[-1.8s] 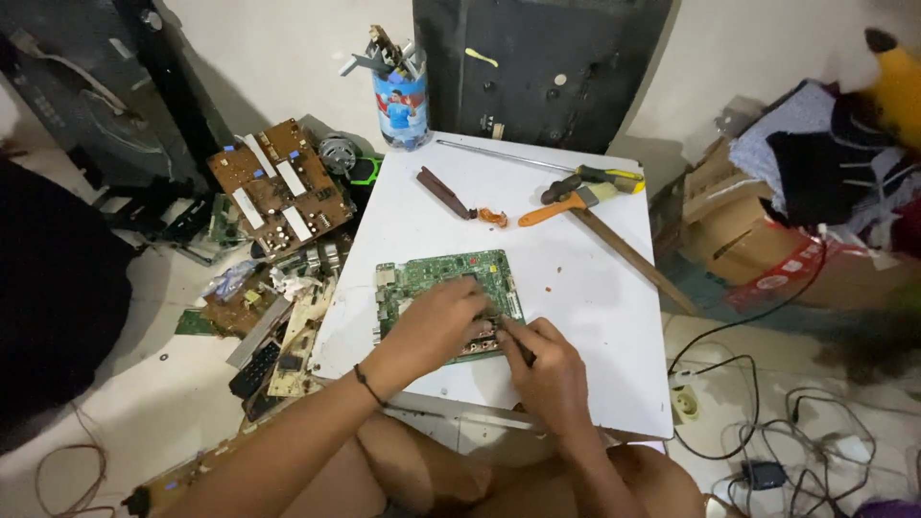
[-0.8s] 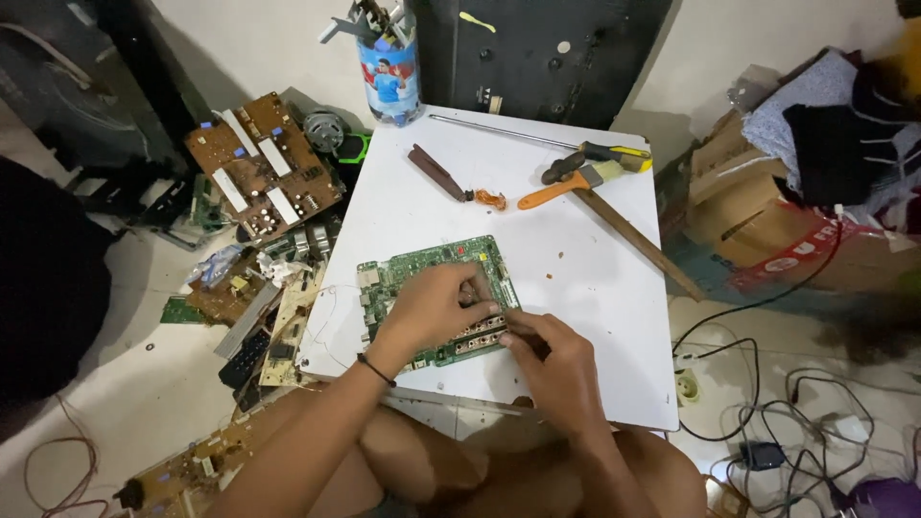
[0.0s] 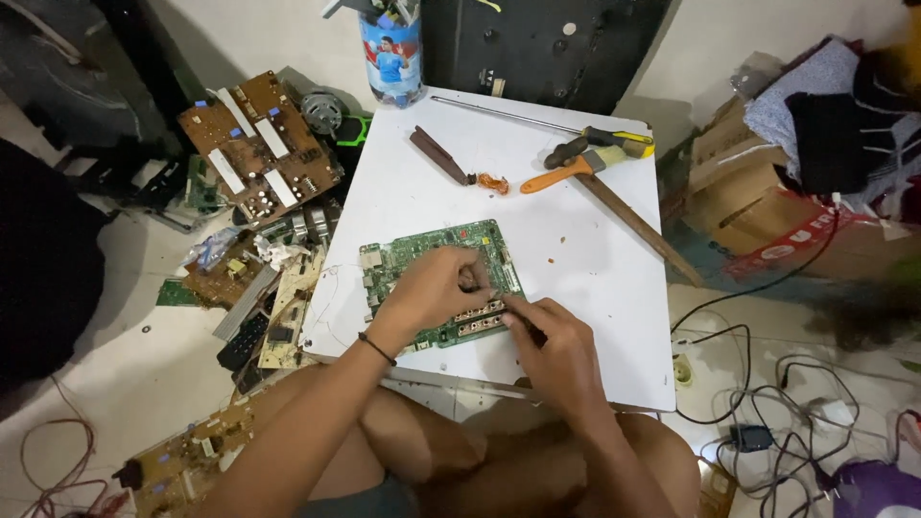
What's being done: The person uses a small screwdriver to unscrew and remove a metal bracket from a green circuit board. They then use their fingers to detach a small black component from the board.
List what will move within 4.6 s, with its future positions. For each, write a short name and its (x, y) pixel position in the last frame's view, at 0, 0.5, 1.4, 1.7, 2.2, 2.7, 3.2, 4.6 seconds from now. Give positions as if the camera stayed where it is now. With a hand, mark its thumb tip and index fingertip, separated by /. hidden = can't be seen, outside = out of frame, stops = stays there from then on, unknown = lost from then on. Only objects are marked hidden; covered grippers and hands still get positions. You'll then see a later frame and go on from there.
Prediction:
green circuit board: (440, 285) (436, 289) (433, 298) (427, 301) (449, 294) (454, 286) (456, 281) (450, 290)
thin copper wire: (325, 308) (324, 313) (322, 324) (320, 321) (336, 291) (345, 276) hidden (338, 287)
left hand: (493, 296)/(485, 291) (478, 296)/(473, 296) (482, 337)/(475, 347) (473, 328)/(467, 329) (482, 313)/(474, 315) (483, 307)/(469, 318) (485, 307)/(477, 309) (459, 339)/(454, 333)
right hand: (507, 315)/(502, 298) (502, 313)/(498, 303) (495, 319)/(498, 306) (487, 319)/(489, 312) (500, 323)/(499, 317) (512, 324)/(505, 323) (526, 322)/(512, 321) (494, 317)/(481, 317)

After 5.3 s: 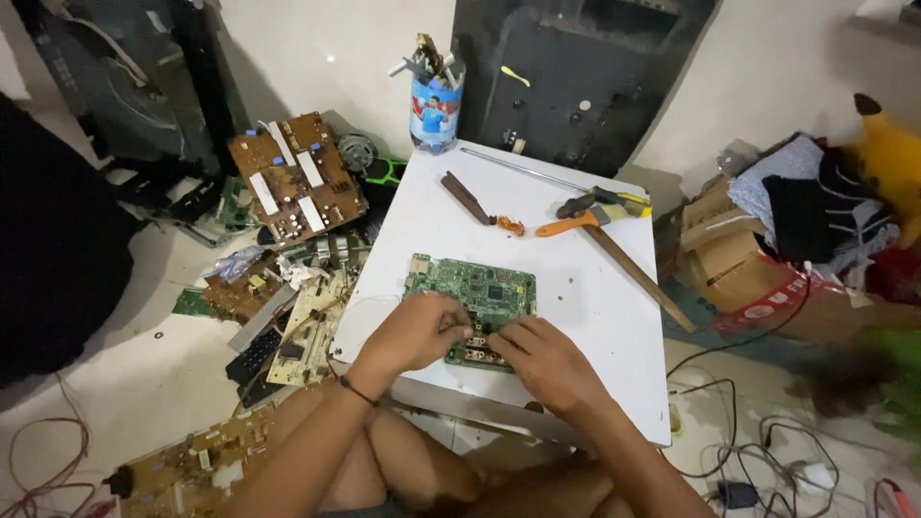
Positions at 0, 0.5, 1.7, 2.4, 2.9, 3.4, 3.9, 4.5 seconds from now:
thin copper wire: (367, 299) (363, 300) hidden (396, 435) hidden hidden hidden hidden
left hand: (468, 329)/(466, 327) (461, 329)/(463, 332) (452, 340)/(440, 356) (457, 409)/(474, 422) unknown
right hand: (502, 347)/(490, 342) (480, 358)/(478, 343) (466, 354)/(466, 331) (457, 359)/(464, 335) (463, 353)/(464, 348) (475, 380)/(464, 329) (472, 364)/(467, 333) (477, 365)/(471, 340)

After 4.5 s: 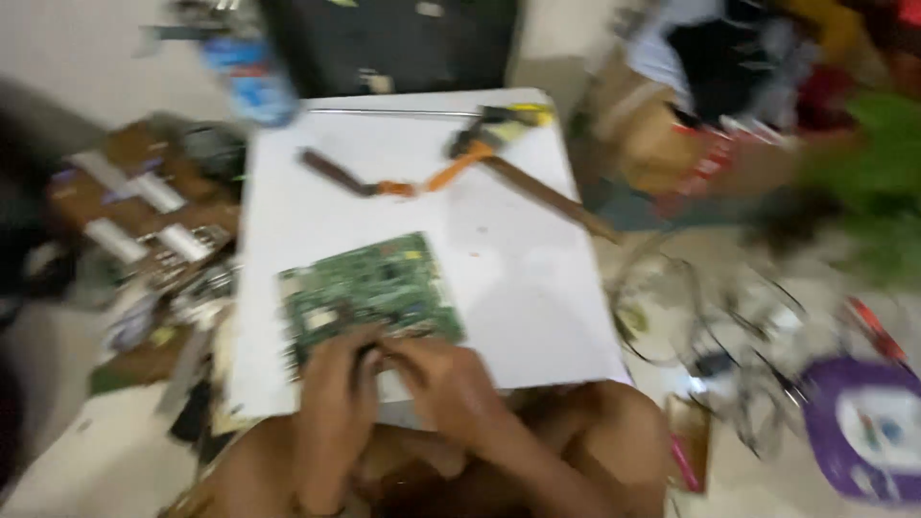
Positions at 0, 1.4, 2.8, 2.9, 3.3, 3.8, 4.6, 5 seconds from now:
green circuit board: (368, 302) (352, 313) (362, 315) (360, 316) (358, 317) (361, 318) (361, 321) (369, 318)
thin copper wire: hidden outside (393, 486) (392, 479) hidden hidden hidden (408, 452)
left hand: (369, 354)/(380, 330) (381, 366)/(382, 355) (382, 367)/(389, 353) (381, 368)/(389, 353) (404, 372)/(389, 361) (408, 363)/(390, 357) (414, 364)/(413, 348) (414, 360)/(417, 346)
right hand: (391, 367)/(376, 342) (411, 362)/(404, 352) (437, 376)/(416, 367) (433, 377)/(415, 364) (423, 356)/(433, 360) (420, 344)/(431, 342) (421, 348)/(428, 343) (446, 380)/(434, 361)

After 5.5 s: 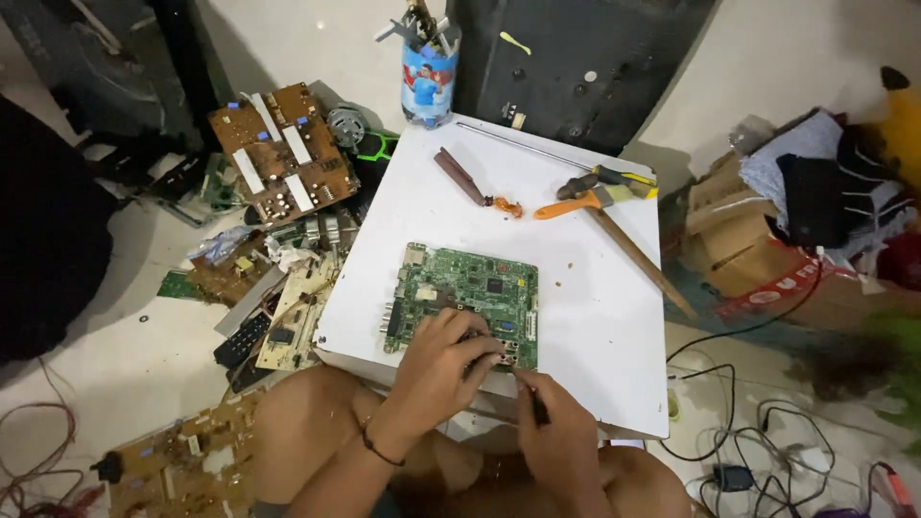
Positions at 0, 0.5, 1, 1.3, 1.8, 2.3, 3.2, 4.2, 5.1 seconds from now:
left hand: (497, 355)/(501, 347) (498, 358)/(507, 350) (507, 364)/(510, 350) (511, 366)/(512, 354) (516, 368)/(519, 357) (516, 367)/(519, 357) (508, 369)/(507, 368) (507, 364)/(506, 361) (452, 390)/(464, 404)
right hand: (523, 392)/(514, 374) (526, 392)/(518, 367) (540, 405)/(517, 369) (530, 389)/(523, 373) (529, 355)/(528, 350) (528, 342)/(532, 346) (532, 335)/(532, 331) (522, 319)/(522, 302) (522, 351)/(513, 349)

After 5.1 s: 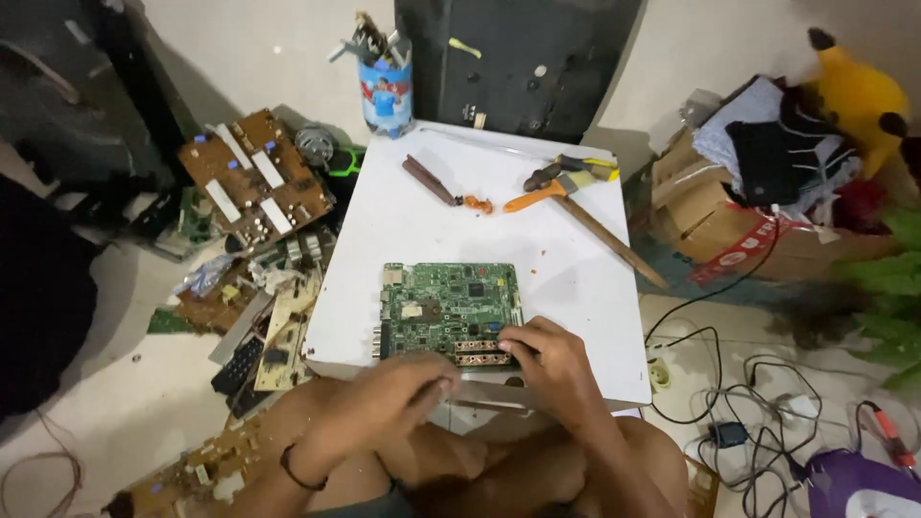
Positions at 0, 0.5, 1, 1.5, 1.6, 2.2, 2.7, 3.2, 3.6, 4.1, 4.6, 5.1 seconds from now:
left hand: (441, 385)/(455, 396) (466, 405)/(466, 411) (416, 375)/(414, 390) (407, 358)/(421, 368) (410, 355)/(422, 366) (423, 302)/(431, 298) (414, 305)/(417, 304) (424, 349)/(423, 359) (402, 368)/(411, 364) (422, 365)/(430, 359) (405, 373)/(412, 372) (402, 335)/(409, 333)
right hand: (504, 340)/(496, 339) (514, 341)/(496, 337) (500, 339)/(492, 337) (502, 341)/(484, 344) (502, 341)/(480, 345) (503, 370)/(482, 342) (472, 368)/(466, 341) (471, 369)/(466, 339) (471, 368)/(466, 339) (472, 368)/(467, 340) (474, 361)/(457, 341) (483, 365)/(456, 341)

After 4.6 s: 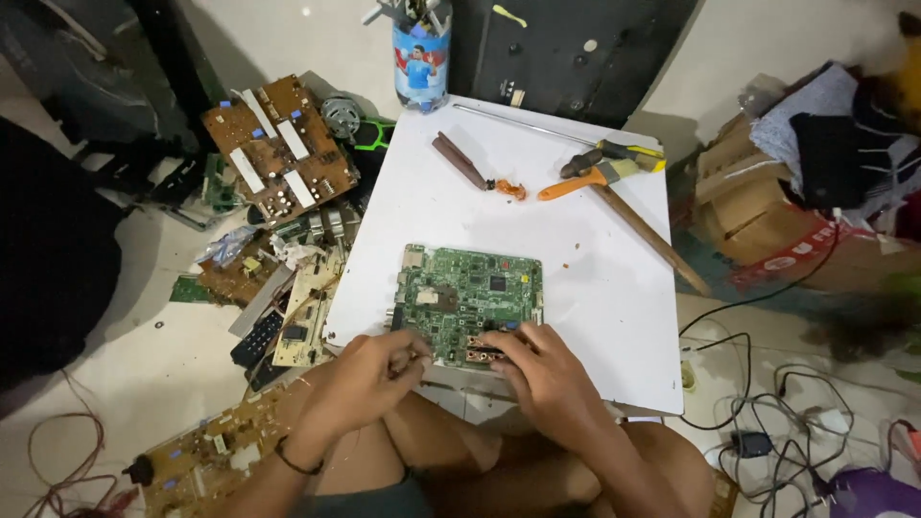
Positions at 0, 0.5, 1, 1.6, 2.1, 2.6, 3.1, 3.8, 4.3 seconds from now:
green circuit board: (468, 307) (462, 311) (463, 309) (466, 302) (463, 302) (466, 294) (463, 298) (461, 302) (452, 317)
left hand: (427, 365)/(434, 365) (426, 327)/(432, 325) (425, 323)/(422, 326) (426, 315)/(426, 317) (429, 313)/(428, 311) (420, 334)/(417, 325) (432, 376)/(438, 376) unknown
right hand: (499, 359)/(481, 336) (507, 363)/(480, 336) (511, 365)/(476, 340) (502, 359)/(474, 344) (488, 361)/(470, 337) (493, 370)/(478, 344) (503, 361)/(475, 339) (476, 373)/(471, 334) (504, 364)/(481, 338)

